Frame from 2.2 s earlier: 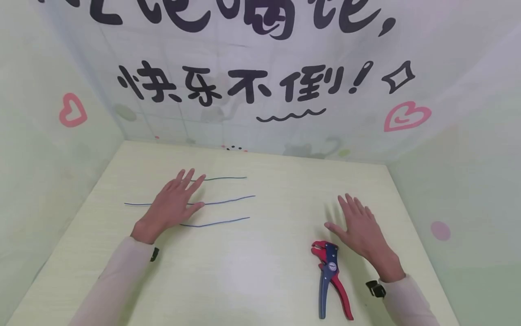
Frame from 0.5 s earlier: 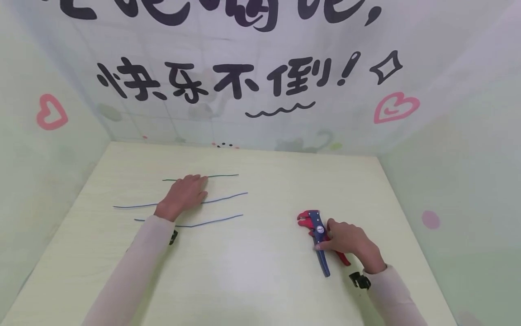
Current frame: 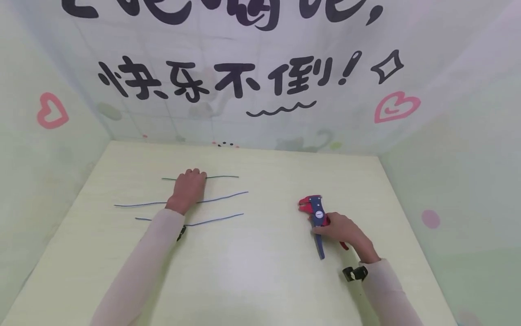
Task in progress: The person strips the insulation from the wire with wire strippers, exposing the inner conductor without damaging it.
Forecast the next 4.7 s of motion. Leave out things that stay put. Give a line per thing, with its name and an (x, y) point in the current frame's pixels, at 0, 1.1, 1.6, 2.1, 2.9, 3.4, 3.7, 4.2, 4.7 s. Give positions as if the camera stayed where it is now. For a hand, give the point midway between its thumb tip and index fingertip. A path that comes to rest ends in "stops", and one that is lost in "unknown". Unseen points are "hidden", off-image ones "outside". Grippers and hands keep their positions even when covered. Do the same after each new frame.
red and blue wire stripper: (318, 216) (304, 195) (294, 196) stops
green wire: (201, 177) (219, 181) (230, 183) (236, 185) stops
left hand: (201, 184) (223, 184) (233, 185) (238, 187) stops
right hand: (321, 232) (296, 204) (287, 202) stops

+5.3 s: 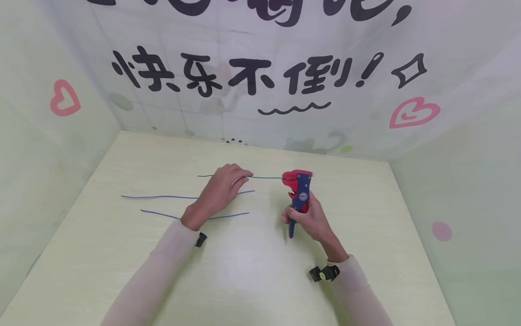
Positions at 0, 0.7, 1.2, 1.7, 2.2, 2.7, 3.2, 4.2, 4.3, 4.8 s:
green wire: (247, 177) (245, 181) (247, 182) (247, 185) (245, 186) (240, 183) stops
left hand: (250, 178) (248, 183) (250, 184) (252, 188) (250, 188) (246, 186) stops
right hand: (290, 202) (291, 203) (296, 201) (297, 202) (297, 206) (290, 208) (291, 208) (299, 208) (300, 207) (302, 205)

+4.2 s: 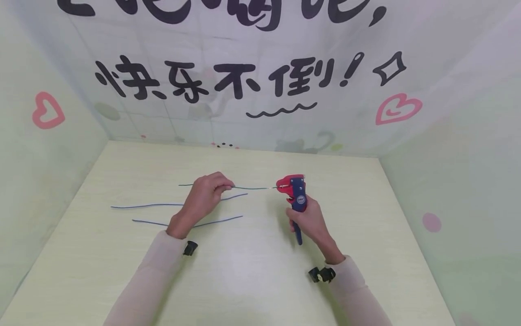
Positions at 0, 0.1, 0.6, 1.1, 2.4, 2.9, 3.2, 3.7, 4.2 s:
red and blue wire stripper: (299, 201) (299, 201) (302, 199) (307, 198) (311, 206) (307, 205) (306, 195) (307, 194) (305, 197)
green wire: (226, 187) (227, 187) (227, 187) (220, 186) (205, 184) (204, 186) (204, 187) (204, 187) (200, 189)
left hand: (232, 189) (233, 189) (233, 189) (226, 187) (209, 186) (209, 187) (208, 188) (212, 189) (221, 203)
right hand: (290, 208) (291, 207) (294, 205) (300, 205) (299, 211) (297, 210) (301, 202) (300, 202) (295, 208)

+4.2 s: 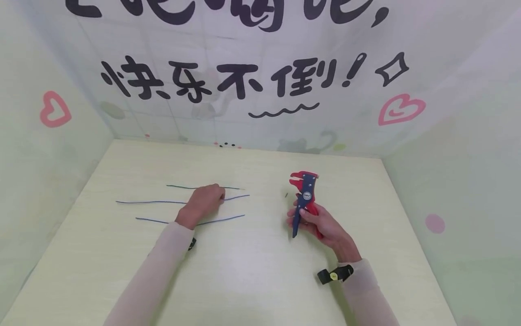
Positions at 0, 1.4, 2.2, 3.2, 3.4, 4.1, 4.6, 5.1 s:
red and blue wire stripper: (306, 197) (294, 207) (296, 205) (296, 199) (296, 200) (297, 199) (300, 199) (301, 199)
long blue wire: (184, 202) (200, 192) (205, 192) (203, 195) stops
left hand: (223, 202) (245, 190) (249, 189) (249, 188) (250, 190) (244, 187) stops
right hand: (297, 208) (286, 223) (287, 221) (285, 216) (286, 218) (287, 218) (290, 216) (291, 216)

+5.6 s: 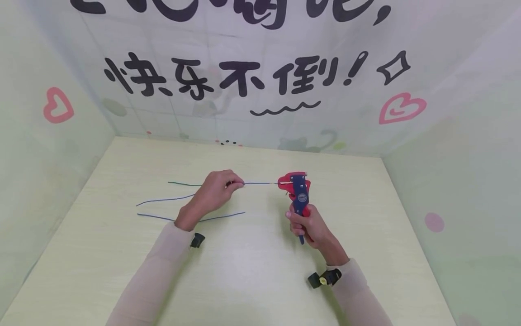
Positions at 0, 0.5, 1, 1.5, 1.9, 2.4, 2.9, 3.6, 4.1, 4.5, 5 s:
red and blue wire stripper: (300, 198) (299, 200) (318, 195) (314, 197) (313, 199) (312, 199) (308, 202) (305, 203) (306, 204) (300, 207) (293, 212)
long blue wire: (203, 193) (199, 194) (183, 189) (190, 188) (191, 193) (190, 197) stops
shorter blue wire: (191, 222) (191, 222) (191, 222) (191, 222) (191, 222) (191, 222) (191, 222) (191, 222) (192, 218) (195, 210) (217, 201)
left hand: (243, 187) (241, 188) (226, 183) (232, 187) (230, 192) (230, 194) (229, 195) (220, 221) (216, 218) (220, 206) (235, 201)
right hand: (292, 216) (290, 217) (303, 211) (303, 212) (303, 215) (302, 216) (298, 218) (295, 218) (295, 219) (291, 223) (286, 230)

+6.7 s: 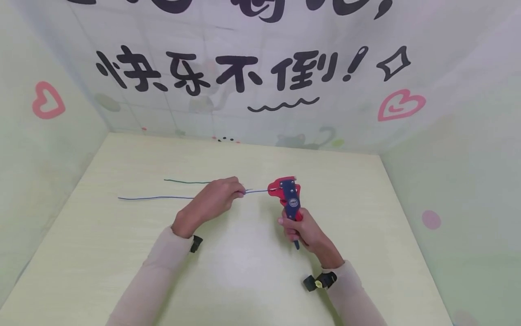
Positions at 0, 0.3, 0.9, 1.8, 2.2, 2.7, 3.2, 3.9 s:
red and blue wire stripper: (292, 204) (292, 204) (297, 204) (301, 201) (305, 201) (305, 203) (302, 205) (318, 192)
shorter blue wire: (226, 197) (226, 196) (216, 194) (213, 195) (204, 199) (197, 204) (195, 210) (194, 213)
left hand: (243, 198) (242, 198) (236, 193) (233, 194) (225, 197) (221, 205) (220, 209) (221, 213)
right hand: (283, 222) (283, 223) (288, 222) (293, 220) (297, 218) (297, 219) (295, 218) (317, 197)

